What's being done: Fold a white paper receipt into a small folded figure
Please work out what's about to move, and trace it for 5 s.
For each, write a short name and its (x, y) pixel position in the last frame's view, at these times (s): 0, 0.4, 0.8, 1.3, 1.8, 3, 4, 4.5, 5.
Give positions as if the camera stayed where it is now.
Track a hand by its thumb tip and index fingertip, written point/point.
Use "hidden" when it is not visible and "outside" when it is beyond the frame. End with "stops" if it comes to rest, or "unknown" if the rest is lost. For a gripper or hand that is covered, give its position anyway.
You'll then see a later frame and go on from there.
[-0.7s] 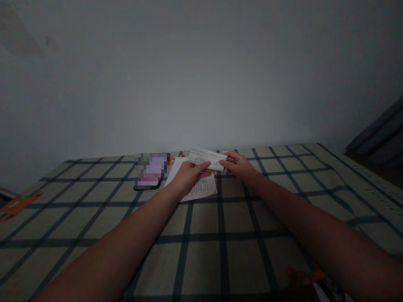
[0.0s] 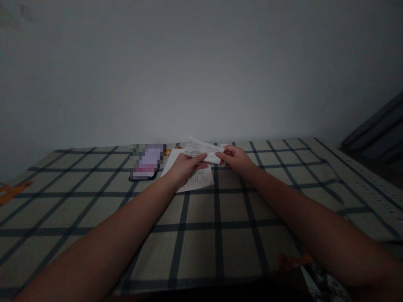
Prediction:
white paper receipt: (204, 151) (204, 151) (203, 154) (214, 170) (212, 170) (213, 168) (211, 158) (211, 156) (209, 155)
left hand: (208, 156)/(208, 150) (209, 156)/(209, 151) (205, 153)/(205, 151) (216, 169)/(216, 167) (211, 159)/(212, 160) (209, 154)/(210, 160) stops

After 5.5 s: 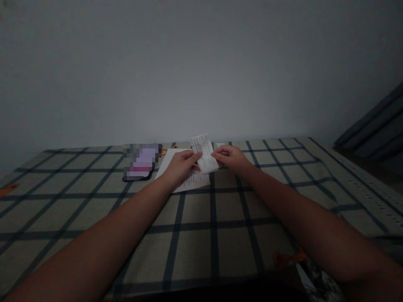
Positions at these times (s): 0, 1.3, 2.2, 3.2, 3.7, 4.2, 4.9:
white paper receipt: (205, 154) (206, 168) (200, 159) (202, 152) (203, 151) (198, 147) (197, 149)
left hand: (204, 154)/(204, 159) (208, 162)/(208, 161) (201, 153)/(201, 153) (204, 156)/(206, 157) (206, 158)/(207, 161) (203, 154)/(201, 159) (203, 156)/(203, 156)
right hand: (212, 156)/(214, 158) (213, 153)/(215, 159) (210, 159)/(212, 164) (212, 157)/(213, 161) (211, 156)/(213, 159) (210, 160)/(211, 165) (210, 161)/(214, 169)

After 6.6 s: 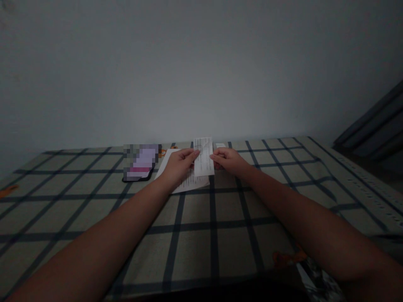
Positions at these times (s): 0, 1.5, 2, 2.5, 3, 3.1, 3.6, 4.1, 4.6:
white paper receipt: (203, 157) (205, 166) (206, 166) (208, 160) (209, 160) (209, 162) (204, 159) (204, 161) (205, 163)
left hand: (201, 152)/(202, 154) (201, 152)/(201, 157) (200, 151)/(200, 152) (205, 157)/(206, 159) (205, 159)/(205, 161) (206, 161)/(206, 163) (201, 153)/(201, 155) (204, 162)/(204, 160) (205, 164)/(205, 162)
right hand: (210, 157)/(214, 162) (209, 158)/(214, 161) (210, 159)/(215, 162) (212, 154)/(217, 157) (214, 152)/(216, 154) (213, 152)/(215, 154) (214, 154)/(218, 156) (209, 160)/(208, 156) (210, 162)/(211, 160)

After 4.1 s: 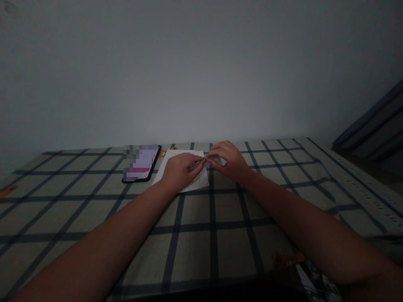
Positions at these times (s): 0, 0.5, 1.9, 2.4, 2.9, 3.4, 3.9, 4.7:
white paper receipt: (204, 162) (204, 164) (206, 162) (205, 163) (204, 157) (211, 150) (201, 160) (207, 167)
left hand: (204, 163)/(204, 161) (205, 165)/(205, 162) (203, 163)/(204, 159) (204, 163)/(204, 161) (195, 156)/(195, 154) (194, 148)/(199, 153) (196, 151)/(197, 156) (206, 162)/(198, 170)
right hand: (209, 161)/(208, 157) (209, 163)/(211, 161) (210, 161)/(210, 161) (209, 162)/(210, 163) (213, 157)/(215, 159) (218, 146)/(219, 149) (210, 159)/(211, 163) (216, 148)/(219, 156)

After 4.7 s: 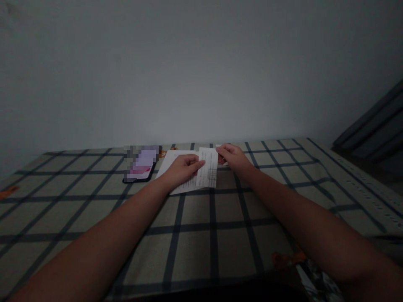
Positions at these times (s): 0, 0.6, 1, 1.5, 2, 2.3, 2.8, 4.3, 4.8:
white paper receipt: (207, 167) (201, 156) (203, 153) (203, 153) (202, 153) (203, 156) (204, 156) (206, 152) (203, 152)
left hand: (206, 162)/(198, 170) (199, 154)/(198, 156) (208, 163)/(203, 154) (208, 164)/(202, 151) (206, 161)/(200, 151) (198, 159)/(199, 149) (201, 157)/(201, 149) (201, 154)/(203, 147) (203, 159)/(202, 150)
right hand: (216, 148)/(219, 156) (209, 162)/(207, 154) (206, 169)/(205, 153) (206, 171)/(204, 152) (207, 166)/(204, 152) (214, 157)/(208, 151) (214, 154)/(212, 155) (213, 154)/(212, 155) (213, 153)/(215, 154)

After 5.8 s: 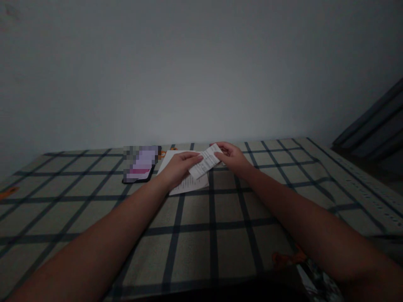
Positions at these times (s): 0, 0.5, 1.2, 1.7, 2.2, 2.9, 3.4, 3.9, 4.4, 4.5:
white paper receipt: (205, 161) (207, 160) (206, 165) (207, 164) (204, 159) (202, 164) (199, 166) (199, 166) stops
left hand: (203, 156)/(205, 157) (205, 161)/(206, 159) (207, 161)/(209, 163) (207, 162)/(207, 167) (204, 159)/(206, 162) (206, 164)/(206, 164) (207, 167)/(208, 165) (207, 169)/(209, 166) stops
right hand: (214, 154)/(211, 147) (214, 150)/(214, 153) (212, 152)/(212, 158) (211, 153)/(212, 158) (209, 157)/(212, 162) (208, 163)/(210, 166) (209, 166)/(208, 167) (209, 167)/(209, 168) (218, 153)/(217, 154) (218, 151)/(217, 154)

